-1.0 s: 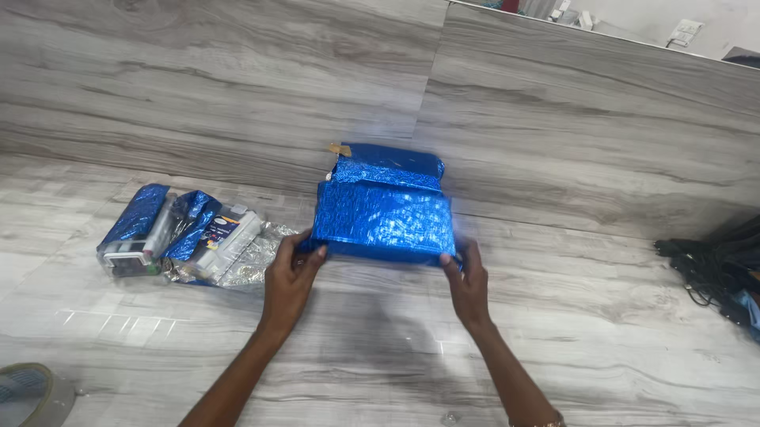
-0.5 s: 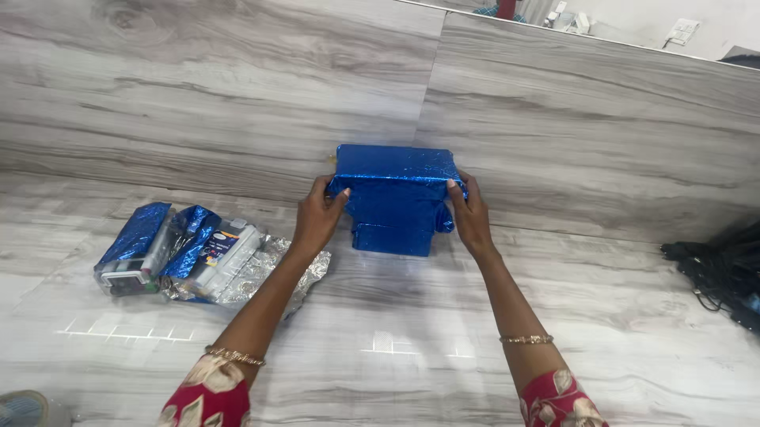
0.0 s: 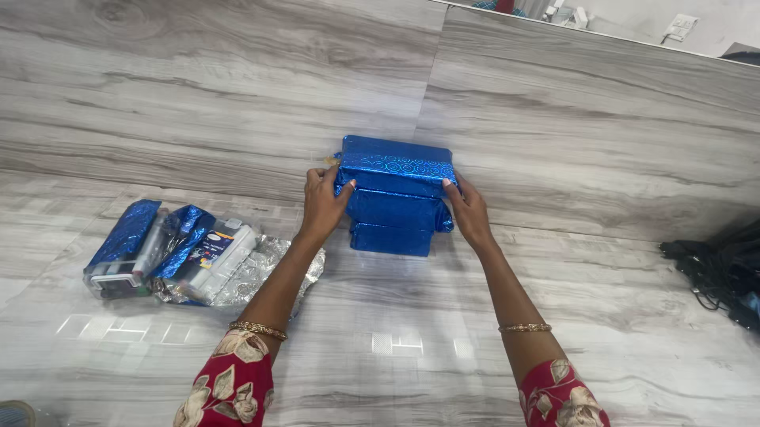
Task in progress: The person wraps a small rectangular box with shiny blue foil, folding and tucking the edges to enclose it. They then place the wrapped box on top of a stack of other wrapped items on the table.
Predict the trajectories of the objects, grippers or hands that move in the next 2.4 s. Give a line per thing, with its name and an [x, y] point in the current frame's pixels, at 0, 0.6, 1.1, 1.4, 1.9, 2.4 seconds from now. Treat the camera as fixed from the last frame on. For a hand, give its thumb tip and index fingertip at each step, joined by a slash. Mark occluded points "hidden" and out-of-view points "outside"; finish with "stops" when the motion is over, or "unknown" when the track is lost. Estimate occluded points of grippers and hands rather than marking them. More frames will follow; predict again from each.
clear plastic pen case with colorful label: [221, 257] [221, 257] [247, 284] [287, 334] [350, 336] [349, 338]
blue and silver foil sheet: [243, 268] [243, 268] [272, 295] [320, 343] [386, 350] [361, 350]
left hand: [355, 183]/[339, 163] [330, 278]/[311, 238] [348, 352]/[329, 313] [408, 419]/[399, 360] [355, 346]/[351, 331] [282, 350]/[270, 355]
right hand: [445, 181]/[450, 170] [430, 232]/[442, 211] [340, 333]/[319, 311] [399, 347]/[376, 336] [445, 326]/[423, 318] [398, 369]/[392, 348]

